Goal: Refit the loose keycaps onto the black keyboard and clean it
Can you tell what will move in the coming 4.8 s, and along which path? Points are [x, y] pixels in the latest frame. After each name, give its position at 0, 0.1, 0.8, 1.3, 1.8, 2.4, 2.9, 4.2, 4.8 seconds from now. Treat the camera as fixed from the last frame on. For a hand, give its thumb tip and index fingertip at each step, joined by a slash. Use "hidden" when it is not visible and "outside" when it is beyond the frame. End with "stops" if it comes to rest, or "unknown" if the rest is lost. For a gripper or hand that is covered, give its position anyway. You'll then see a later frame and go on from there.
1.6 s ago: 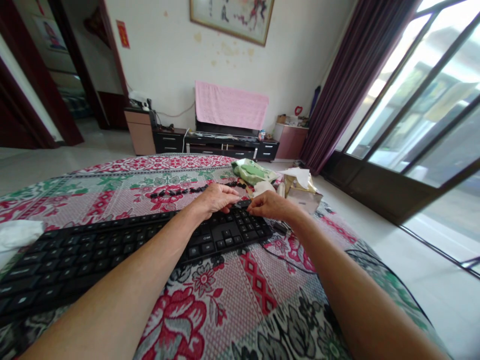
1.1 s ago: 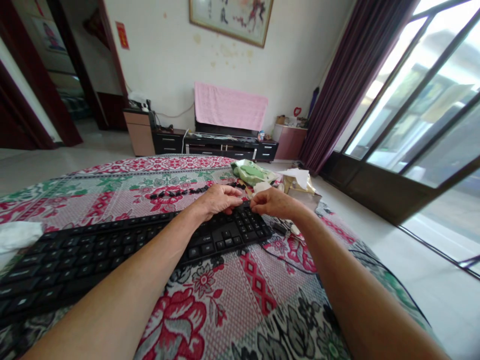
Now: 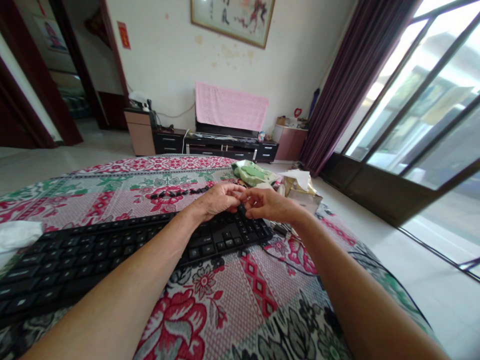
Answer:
black keycap: [243, 208] [242, 209] [257, 210] [257, 211] [255, 210] [255, 210] [253, 209] hidden hidden
black keycap: [153, 197] [153, 197] [153, 197] [153, 197] [153, 197] [153, 197] [153, 197] [150, 196] [87, 225]
left hand: [241, 205]/[250, 193] [242, 205]/[250, 193] [244, 205]/[249, 196] [246, 215]/[259, 216] [247, 217]/[258, 220] [248, 217]/[257, 219] [241, 220]/[251, 221] [107, 212]/[123, 210] [83, 213]/[100, 210]
right hand: [248, 216]/[240, 204] [248, 217]/[237, 206] [267, 220]/[255, 217] [267, 220]/[254, 218] [266, 220]/[254, 215] [263, 216]/[256, 217] [260, 216]/[256, 217] [150, 194]/[152, 198] [101, 227]/[87, 228]

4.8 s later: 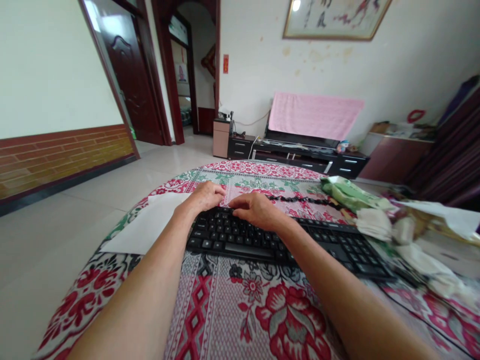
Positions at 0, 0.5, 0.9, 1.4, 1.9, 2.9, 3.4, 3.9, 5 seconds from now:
black keycap: [230, 208] [231, 210] [232, 211] [234, 206] [233, 212] [228, 210] [228, 210] [228, 204] [216, 210]
left hand: [221, 198]/[227, 198] [227, 213]/[225, 217] [231, 215]/[226, 218] [234, 205]/[229, 209] [232, 214]/[225, 216] [221, 211]/[222, 211] [221, 210]/[222, 210] [227, 204]/[229, 207] [217, 202]/[215, 205]
right hand: [237, 212]/[228, 210] [241, 215]/[232, 211] [242, 217]/[231, 213] [238, 209]/[235, 205] [238, 216]/[232, 215] [235, 213]/[237, 223] [234, 211]/[243, 219] [229, 199]/[225, 203] [221, 216]/[220, 219]

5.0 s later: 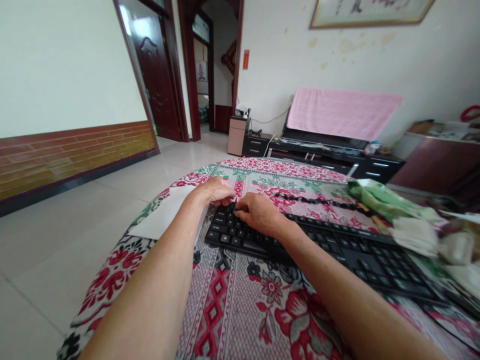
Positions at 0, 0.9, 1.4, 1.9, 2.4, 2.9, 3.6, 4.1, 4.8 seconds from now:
black keycap: [235, 206] [236, 203] [277, 217] [260, 203] [252, 202] [252, 204] [250, 210] stops
left hand: [236, 197]/[234, 200] [236, 197]/[233, 201] [235, 198]/[235, 203] [251, 205]/[252, 204] [251, 204]/[254, 204] [247, 201]/[252, 200] [246, 208]/[249, 209] [250, 211]/[249, 211] [247, 209]/[248, 213]
right hand: [240, 212]/[239, 215] [246, 206]/[239, 211] [286, 221]/[274, 219] [267, 211]/[262, 206] [256, 209]/[253, 206] [259, 210]/[253, 209] [256, 216]/[251, 213] [254, 215]/[251, 215] [256, 212]/[251, 215]

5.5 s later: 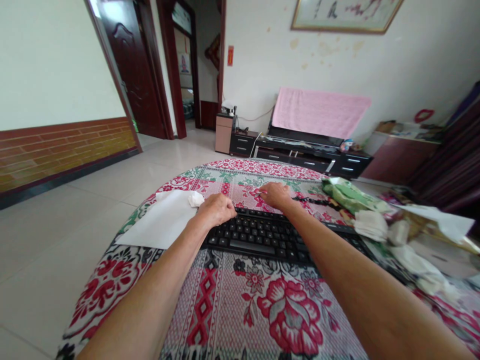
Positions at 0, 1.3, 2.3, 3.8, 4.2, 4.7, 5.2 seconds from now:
black keycap: [263, 195] [241, 210] [242, 212] hidden hidden hidden hidden
black keycap: hidden [268, 197] [268, 197] [270, 195] [261, 200] [252, 211] [252, 212]
left hand: [235, 213]/[233, 215] [240, 211]/[237, 218] [240, 213]/[240, 215] [232, 201]/[233, 205] [236, 201]/[237, 207] [243, 208]/[245, 211] [250, 213]/[248, 215]
right hand: [263, 194]/[259, 192] [249, 216]/[242, 217] [246, 217]/[241, 218] [273, 197]/[265, 194] [264, 203]/[258, 200] [258, 215]/[253, 210] [258, 218]/[249, 213]

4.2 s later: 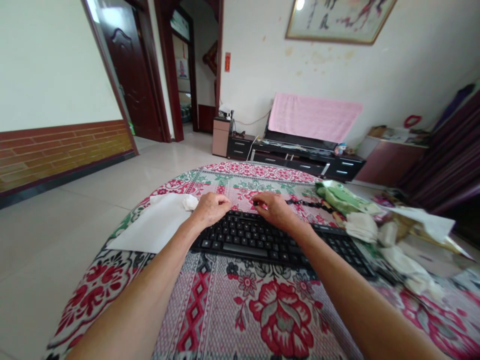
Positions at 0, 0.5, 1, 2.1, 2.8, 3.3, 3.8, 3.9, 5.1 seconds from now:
black keycap: [255, 203] [246, 213] [246, 215] [241, 216] [243, 218] hidden hidden hidden hidden
black keycap: hidden hidden hidden [270, 201] [270, 201] [271, 201] [257, 208] [255, 212] [250, 219]
left hand: [230, 204]/[231, 210] [237, 211]/[239, 214] [243, 215]/[242, 218] [237, 212]/[237, 218] [241, 218]/[239, 222] [241, 213]/[241, 216] [247, 210]/[248, 214] [251, 213]/[250, 217] [246, 218]/[250, 220]
right hand: [258, 206]/[252, 203] [251, 218]/[246, 213] [251, 220]/[243, 216] [248, 221]/[241, 223] [248, 222]/[241, 227] [271, 199]/[268, 195] [262, 209]/[253, 205] [261, 215]/[250, 211] [256, 223]/[247, 225]

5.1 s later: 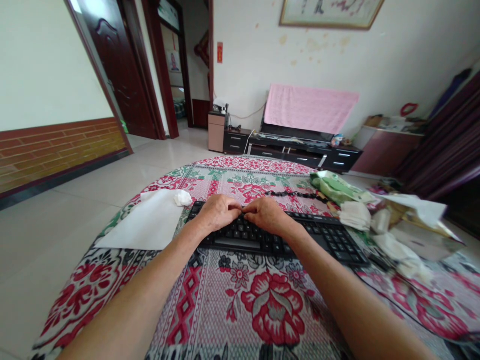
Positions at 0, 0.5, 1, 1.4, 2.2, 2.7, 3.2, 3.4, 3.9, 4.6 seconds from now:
black keycap: [268, 193] [268, 193] [268, 193] [268, 193] [259, 188] [248, 206] [248, 207] [248, 208] [250, 203] [248, 211]
left hand: [239, 211]/[243, 213] [239, 212]/[243, 213] [241, 212]/[240, 215] [240, 213]/[240, 216] [240, 203]/[242, 205] [247, 209]/[248, 210] [247, 210]/[247, 212] [247, 209]/[247, 212] [247, 205]/[248, 210] [243, 203]/[241, 212]

